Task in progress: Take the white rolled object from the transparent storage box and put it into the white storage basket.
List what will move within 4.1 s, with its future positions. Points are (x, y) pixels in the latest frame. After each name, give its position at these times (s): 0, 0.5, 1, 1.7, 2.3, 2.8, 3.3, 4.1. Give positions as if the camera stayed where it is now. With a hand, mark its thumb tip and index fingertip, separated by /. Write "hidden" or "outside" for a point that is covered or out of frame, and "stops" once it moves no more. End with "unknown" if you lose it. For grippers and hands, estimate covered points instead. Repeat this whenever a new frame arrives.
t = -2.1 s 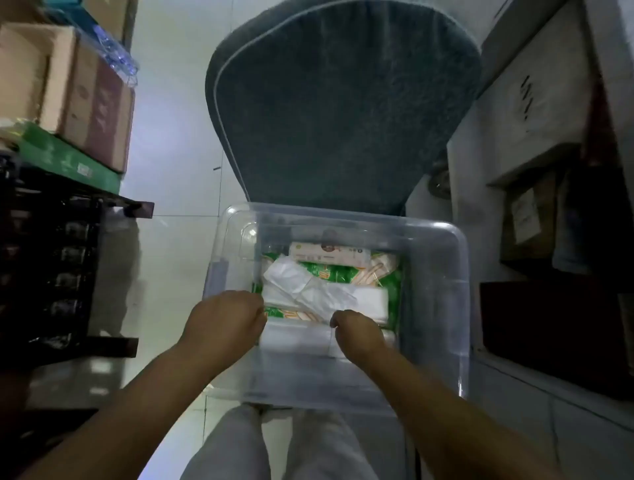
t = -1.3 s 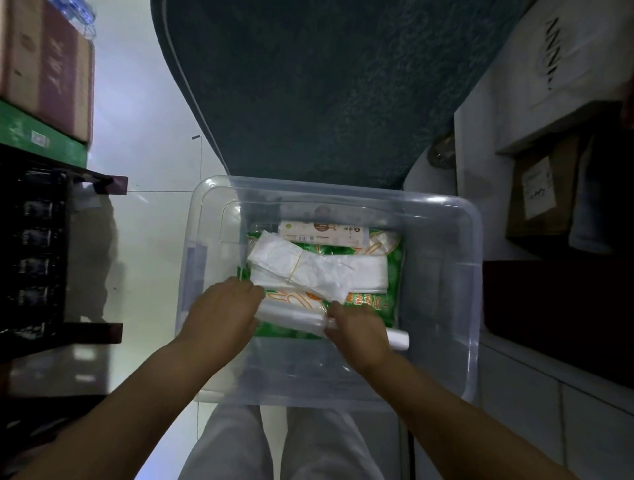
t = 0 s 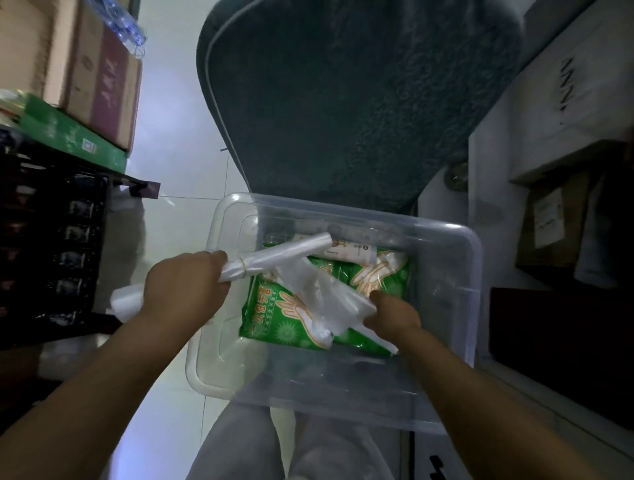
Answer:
long banded bundle of white bags: (230, 270) (268, 277) hidden hidden outside hidden hidden hidden
flat banded bundle of white bags: (327, 297) (425, 332) hidden hidden hidden hidden hidden outside
left hand: (226, 273)/(224, 264) (258, 289)/(249, 293) outside unknown
right hand: (366, 316)/(369, 305) (476, 386)/(484, 340) unknown

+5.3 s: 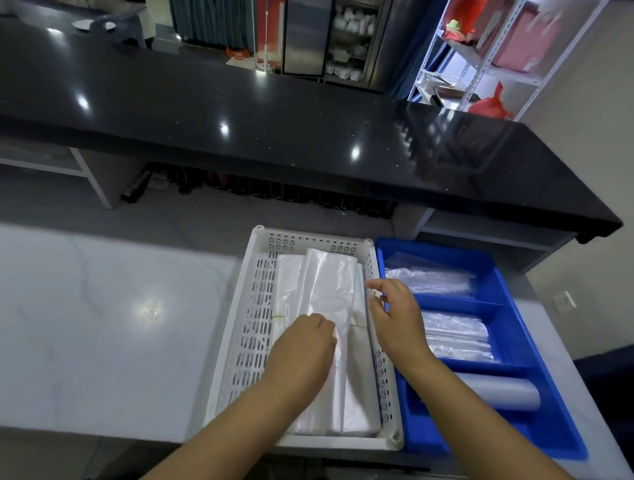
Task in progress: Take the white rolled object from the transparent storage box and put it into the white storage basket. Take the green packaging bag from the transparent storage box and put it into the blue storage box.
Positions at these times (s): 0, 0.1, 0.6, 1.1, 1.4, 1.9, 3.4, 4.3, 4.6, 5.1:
left hand: (330, 331)/(331, 323) (338, 344)/(342, 311) (342, 407)/(358, 353) (300, 357)/(304, 333) outside/(186, 471) unknown
right hand: (372, 294)/(363, 281) (359, 300)/(351, 280) (322, 290)/(319, 260) (330, 287)/(316, 278) (280, 374)/(276, 370) outside outside outside outside outside

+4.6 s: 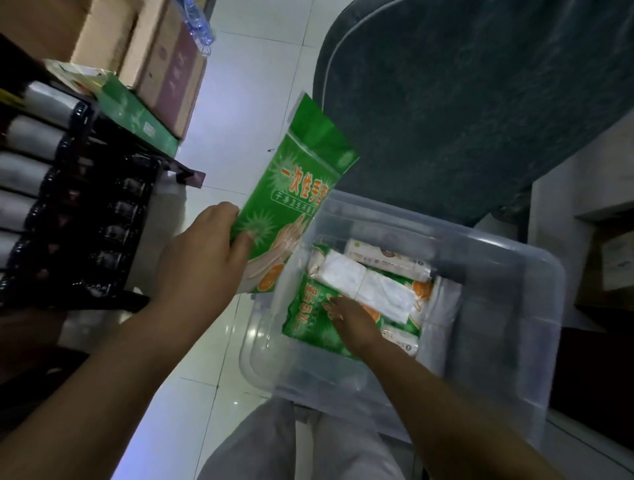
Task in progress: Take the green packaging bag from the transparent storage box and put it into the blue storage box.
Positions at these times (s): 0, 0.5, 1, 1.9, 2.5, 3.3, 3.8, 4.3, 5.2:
green pack of disposable gloves: (287, 198) (280, 214) (298, 219) hidden hidden hidden hidden hidden hidden
green pack of disposable gloves: (319, 317) (321, 318) (385, 308) outside hidden hidden hidden hidden hidden
left hand: (247, 229)/(238, 230) (245, 244)/(232, 252) (239, 245)/(238, 245) outside unknown
right hand: (334, 315)/(331, 303) (323, 331)/(340, 291) (385, 317)/(392, 315) outside unknown

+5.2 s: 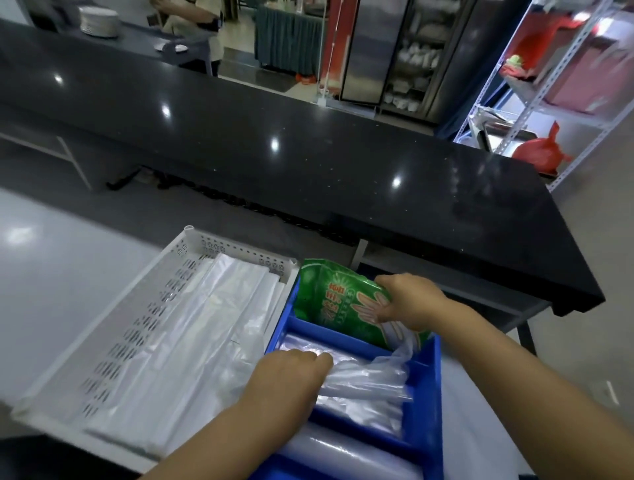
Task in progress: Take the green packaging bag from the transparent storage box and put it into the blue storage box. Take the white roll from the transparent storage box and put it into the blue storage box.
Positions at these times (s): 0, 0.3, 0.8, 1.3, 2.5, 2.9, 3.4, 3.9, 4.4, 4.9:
green pack of disposable gloves: (325, 265) (329, 257) (378, 273) stops
green pack of disposable gloves: (349, 307) (355, 304) (366, 299) stops
bunch of clear plastic gloves: (342, 376) (347, 374) (348, 352) (368, 321) (364, 330) (360, 334) (371, 333) stops
left hand: (283, 429)/(303, 400) (284, 421)/(307, 395) (325, 341)/(340, 333) (324, 322)/(343, 311) (314, 338)/(336, 331) (320, 322)/(333, 328) (343, 297)/(355, 268) (322, 290)/(333, 276) (214, 398)/(215, 392) outside
right hand: (370, 316)/(373, 287) (368, 276)/(375, 270) (359, 356)/(360, 314) (409, 329)/(405, 336) (389, 344)/(388, 336) (386, 337)/(381, 332) (424, 317)/(432, 300) (422, 319)/(421, 310) (320, 358)/(322, 363) outside

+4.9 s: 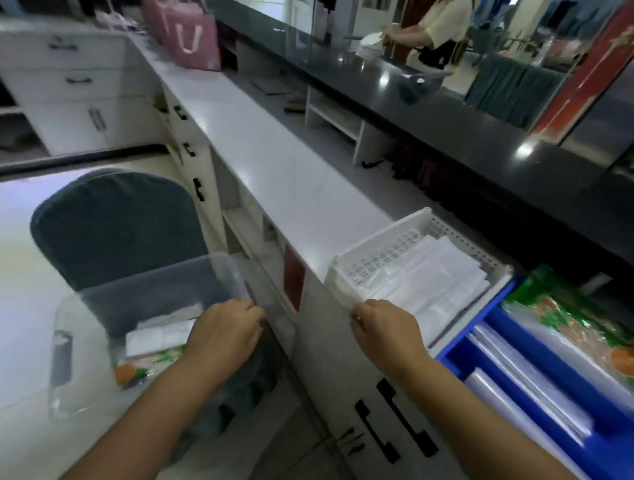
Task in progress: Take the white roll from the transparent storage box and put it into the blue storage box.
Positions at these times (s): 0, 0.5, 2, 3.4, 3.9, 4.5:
white roll with brown label: hidden (104, 355) (148, 347) (55, 356) (53, 335) (330, 294)
white roll with brown label: hidden (150, 383) (150, 383) (165, 362) (184, 318) (450, 353)
left hand: (245, 341)/(247, 336) (36, 368)/(46, 362) (99, 373)/(102, 357) (44, 384)/(26, 370) (56, 367)/(33, 343) (314, 322)/(309, 291)
right hand: (357, 313)/(359, 322) (184, 335)/(189, 341) (182, 352)/(181, 339) (180, 359)/(185, 351) (192, 342)/(207, 330) (466, 401)/(490, 383)

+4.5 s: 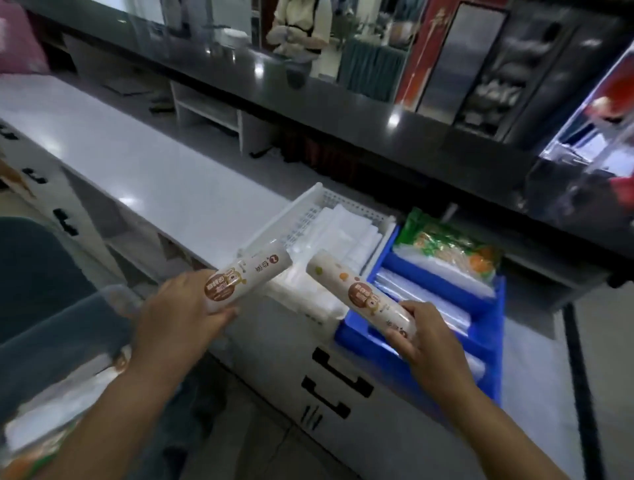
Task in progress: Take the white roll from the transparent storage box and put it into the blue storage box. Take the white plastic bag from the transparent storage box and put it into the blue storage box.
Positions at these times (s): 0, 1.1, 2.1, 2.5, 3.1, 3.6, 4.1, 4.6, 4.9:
white roll with brown label: (241, 277) (374, 231) (415, 251) (449, 326) (439, 328) (492, 354) hidden hidden hidden
white roll with brown label: (363, 296) (425, 352) (425, 352) (425, 352) (425, 352) (425, 352) hidden hidden hidden
plain roll of cling film: (474, 366) (426, 315) (473, 296) (581, 291) (521, 285) (424, 322) (399, 317) (399, 317) hidden
left hand: (237, 311)/(223, 283) (357, 259)/(348, 239) (387, 270)/(390, 251) (430, 331)/(439, 313) (420, 302)/(436, 292) (375, 242)/(387, 236) (342, 263)/(349, 257) (90, 347)/(98, 334) outside
right hand: (383, 330)/(396, 309) (427, 331)/(422, 315) (451, 313)/(472, 287) (566, 289)/(604, 271) (491, 290)/(530, 264) (405, 330)/(405, 294) (389, 306)/(383, 280) (214, 321)/(218, 312) (72, 373)/(72, 357)

